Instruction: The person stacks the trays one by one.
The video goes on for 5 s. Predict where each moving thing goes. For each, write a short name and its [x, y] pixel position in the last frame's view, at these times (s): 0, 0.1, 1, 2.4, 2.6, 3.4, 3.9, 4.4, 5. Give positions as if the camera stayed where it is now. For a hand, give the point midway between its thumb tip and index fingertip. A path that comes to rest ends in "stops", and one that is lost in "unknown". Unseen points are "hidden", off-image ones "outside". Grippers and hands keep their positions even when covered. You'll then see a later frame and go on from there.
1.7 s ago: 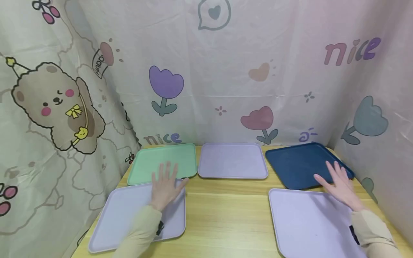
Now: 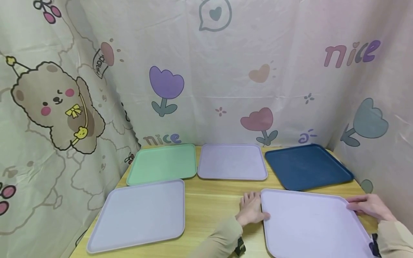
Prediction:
lavender tray: [313, 224] [309, 223] [266, 218] [237, 216] stops
left hand: [264, 208] [260, 206] [222, 200] [192, 195] [191, 195] [191, 195] [191, 195] [193, 193] [195, 187]

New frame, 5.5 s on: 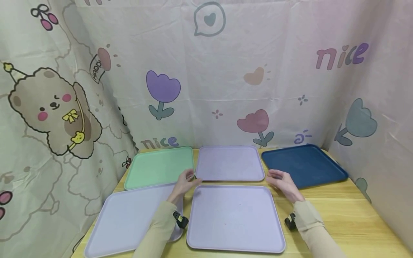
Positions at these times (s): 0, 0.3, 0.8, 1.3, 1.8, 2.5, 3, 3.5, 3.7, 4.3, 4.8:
lavender tray: [230, 163] [230, 163] [230, 163] [230, 163] [230, 163] [230, 163] [230, 163] [231, 164] [232, 164] [231, 167] [231, 173]
left hand: [192, 176] [191, 170] [192, 163] [193, 162] [194, 162] [195, 162] [191, 165] [193, 165] [192, 166] [191, 168] [191, 174]
right hand: [264, 176] [264, 170] [263, 164] [261, 162] [260, 163] [259, 164] [261, 165] [262, 166] [263, 167] [263, 167] [264, 172]

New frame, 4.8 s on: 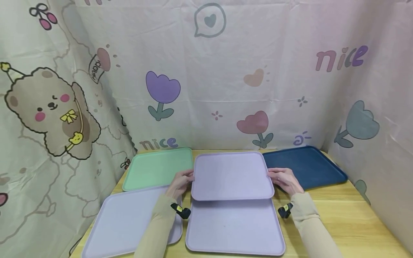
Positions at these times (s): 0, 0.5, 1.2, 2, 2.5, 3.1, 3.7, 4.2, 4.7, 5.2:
lavender tray: [231, 175] [232, 183] [234, 197] [234, 210] [235, 213] [234, 215] stops
left hand: [190, 176] [189, 181] [188, 193] [187, 205] [187, 208] [187, 210] [186, 212] stops
right hand: [264, 174] [267, 182] [271, 197] [273, 209] [274, 212] [274, 214] stops

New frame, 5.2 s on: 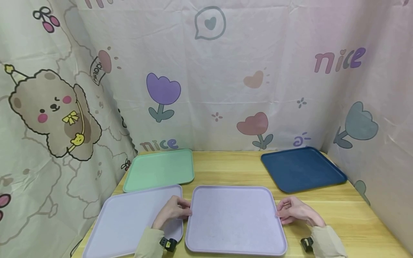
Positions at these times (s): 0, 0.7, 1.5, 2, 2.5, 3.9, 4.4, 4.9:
dark blue tray: [303, 168] [303, 168] [303, 168] [303, 168] [303, 168] [288, 166] [270, 165] [256, 165]
left hand: [187, 214] [187, 214] [187, 214] [185, 207] [186, 206] [185, 204] [185, 203] [184, 200]
right hand: [274, 217] [274, 216] [274, 205] [276, 189] [268, 185] [322, 173] [307, 172] [291, 173]

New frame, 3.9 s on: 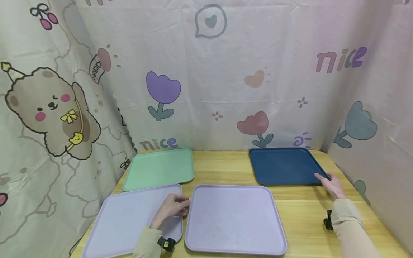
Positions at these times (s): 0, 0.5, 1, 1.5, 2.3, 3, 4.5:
dark blue tray: [288, 166] [270, 164] [256, 165] [241, 165] [234, 165] stops
left hand: [184, 204] [185, 203] [184, 200] [191, 183] [200, 169] [198, 164] [196, 162]
right hand: [322, 173] [307, 172] [291, 172] [274, 172] [265, 166] stops

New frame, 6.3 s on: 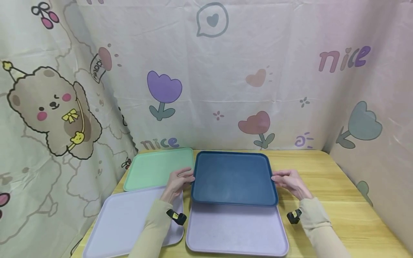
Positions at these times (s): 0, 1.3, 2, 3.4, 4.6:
dark blue tray: [233, 178] [235, 206] [236, 209] [236, 217] [236, 217]
left hand: [188, 175] [189, 199] [191, 186] [192, 190] [184, 185]
right hand: [268, 179] [276, 204] [272, 191] [268, 195] [268, 196]

